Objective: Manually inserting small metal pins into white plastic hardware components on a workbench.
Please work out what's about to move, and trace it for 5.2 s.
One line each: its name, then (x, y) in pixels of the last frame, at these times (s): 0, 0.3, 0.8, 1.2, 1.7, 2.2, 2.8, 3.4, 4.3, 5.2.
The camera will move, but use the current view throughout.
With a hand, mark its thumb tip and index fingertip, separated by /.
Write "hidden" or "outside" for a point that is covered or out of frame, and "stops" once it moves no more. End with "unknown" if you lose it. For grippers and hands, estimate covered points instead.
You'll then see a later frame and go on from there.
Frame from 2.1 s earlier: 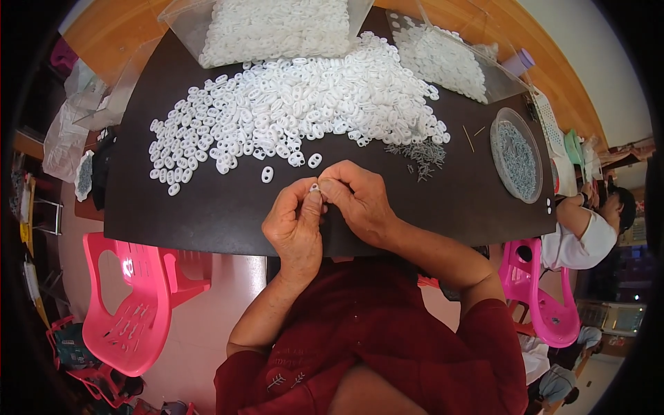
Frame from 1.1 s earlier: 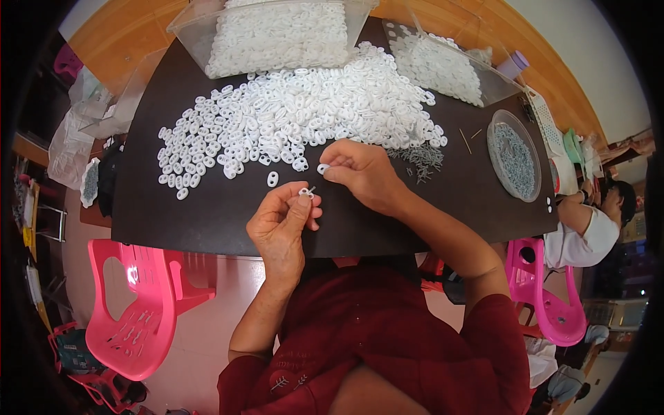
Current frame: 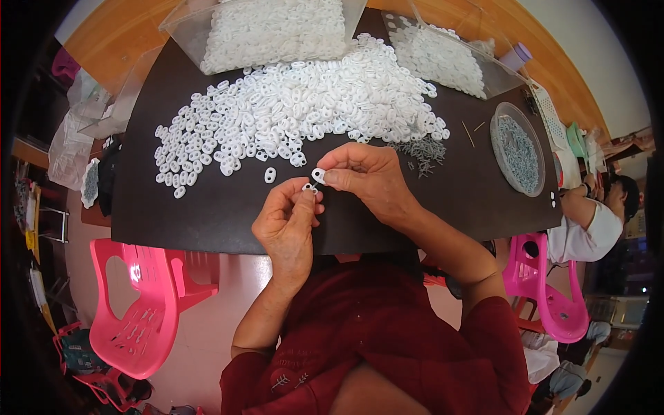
white oval two-hole plastic piece: (320, 175) (313, 181) (317, 182) (317, 180) (318, 180) (318, 180) (320, 185) (315, 189) (317, 191) (311, 193)
left hand: (307, 191)/(307, 180) (309, 189)/(307, 178) (311, 190)/(308, 170) (310, 187)/(308, 169) (308, 185)/(309, 169) (309, 186)/(309, 171) (312, 190)/(310, 176) (304, 195)/(303, 177) (317, 200)/(310, 178) (309, 207)/(299, 183)
right hand: (327, 177)/(321, 169) (322, 183)/(316, 174) (328, 185)/(320, 176) (328, 190)/(320, 175) (324, 192)/(321, 169) (324, 193)/(322, 169) (321, 199)/(323, 171) (318, 206)/(323, 185) (327, 193)/(323, 181) (322, 210)/(318, 190)

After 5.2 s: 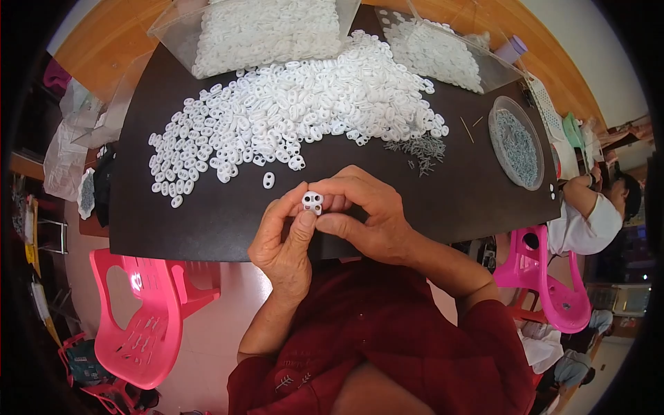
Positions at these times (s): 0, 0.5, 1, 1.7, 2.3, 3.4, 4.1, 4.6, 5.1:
white oval two-hole plastic piece: (314, 207) (315, 211) (313, 210) (314, 212) (314, 213) (355, 175) hidden hidden hidden
white oval two-hole plastic piece: (312, 199) (313, 204) (311, 203) (310, 206) (314, 208) (354, 173) hidden hidden hidden
right hand: (324, 215)/(320, 195) (318, 219)/(317, 190) (318, 216)/(317, 192) (315, 219)/(318, 194) (316, 218)/(320, 196) (360, 179)/(365, 173) (459, 64)/(458, 55) (413, 138)/(410, 130) (337, 173)/(334, 164)

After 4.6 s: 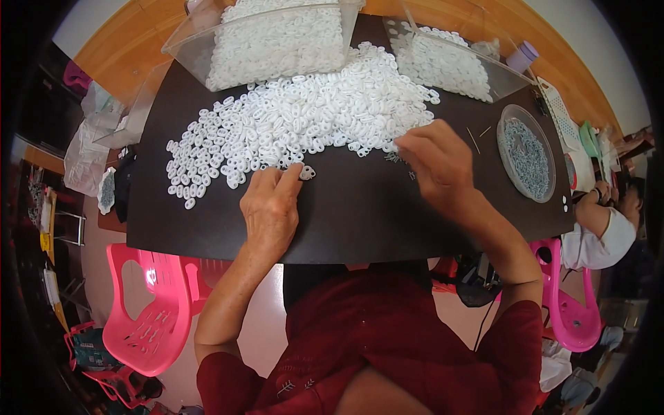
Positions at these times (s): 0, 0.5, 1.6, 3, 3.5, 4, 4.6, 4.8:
white oval two-hole plastic piece: hidden (318, 182) hidden (324, 204) (322, 204) (325, 206) (320, 207) (320, 203)
small gray metal pin: hidden hidden hidden hidden (341, 202) (333, 206) (327, 206) (326, 205)
left hand: (295, 184)/(300, 168) (317, 185)/(312, 181) (329, 204)/(326, 195) (328, 206)/(321, 200) (323, 204)/(325, 200) stops
right hand: (409, 150)/(404, 142) (338, 183)/(334, 176) (427, 176)/(427, 169) (380, 192)/(380, 189) (353, 202)/(353, 197) (342, 206)/(339, 196) (331, 207)/(330, 197) (334, 205)/(331, 196)

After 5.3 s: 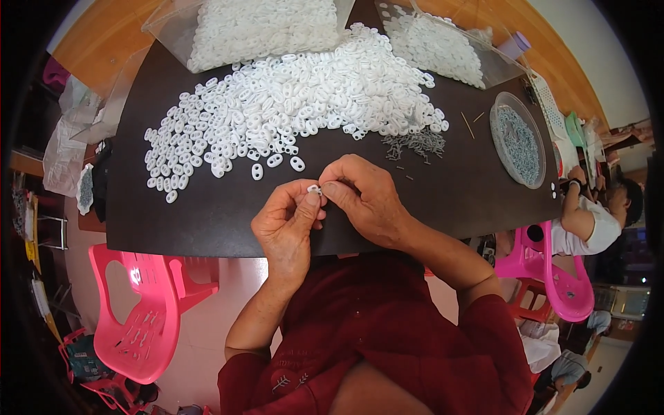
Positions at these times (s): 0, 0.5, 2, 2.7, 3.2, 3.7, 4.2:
white oval two-hole plastic piece: (314, 190) (309, 191) (296, 180) (303, 187) stops
small gray metal pin: (321, 191) hidden (304, 180) (311, 182) (314, 184) (311, 186) hidden
white oval two-hole plastic piece: (298, 164) (298, 164) (308, 178) (322, 170) (317, 174) (312, 176) (309, 180)
left hand: (316, 191)/(318, 187) (311, 194)/(313, 188) (296, 184)/(296, 170) (302, 189)/(301, 175) (307, 192)/(304, 179) (308, 193)/(302, 176) (308, 192)/(300, 171)
right hand: (329, 185)/(329, 182) (321, 188)/(322, 186) (320, 188)/(324, 178) (331, 176)/(325, 162) (327, 174)/(321, 163) (324, 176)/(318, 168) (322, 182)/(316, 174)

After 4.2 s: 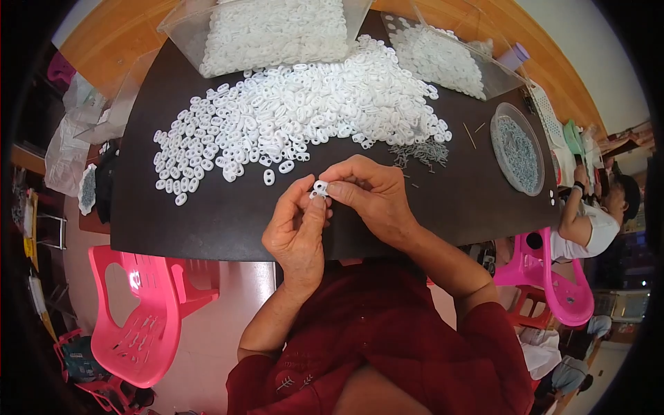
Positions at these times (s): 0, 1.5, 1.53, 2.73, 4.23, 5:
white oval two-hole plastic piece: (316, 195) (324, 201) (324, 201) (319, 217) (379, 154) (485, 26)
white oval two-hole plastic piece: (321, 187) (324, 192) (323, 192) (319, 211) (382, 151) (486, 24)
left hand: (319, 198)/(311, 178) (312, 199)/(312, 179) (312, 199)/(311, 179) (304, 219)/(307, 199) (257, 369)/(274, 346) (464, 345)/(486, 316)
right hand: (333, 189)/(326, 181) (329, 210)/(326, 185) (329, 210)/(325, 185) (321, 220)/(326, 197) (388, 160)/(385, 152) (489, 25)/(487, 20)

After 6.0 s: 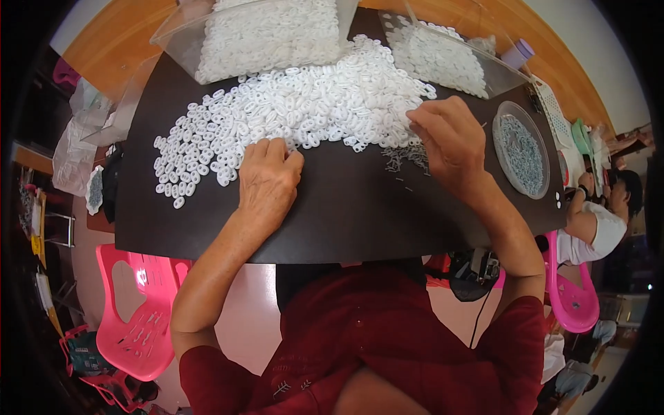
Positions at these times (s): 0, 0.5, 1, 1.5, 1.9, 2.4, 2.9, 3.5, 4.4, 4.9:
white oval two-hole plastic piece: hidden hidden (343, 199) (329, 189) (323, 197) (319, 202) (318, 200) stops
small gray metal pin: hidden hidden (360, 189) (338, 189) (334, 196) (327, 203) (326, 200) (324, 200) hidden hidden
left hand: (289, 168)/(292, 167) (299, 171)/(305, 169) (337, 197)/(340, 191) (331, 190)/(327, 175) (326, 197)/(325, 193) (322, 202)/(324, 200) stops
right hand: (420, 125)/(417, 116) (410, 194)/(411, 188) (367, 193)/(370, 185) (345, 194)/(344, 184) (342, 201)/(340, 190) (336, 205)/(334, 193) (331, 203)/(329, 191) (330, 199)/(330, 197) (328, 193)/(329, 194) (328, 191)/(328, 196)

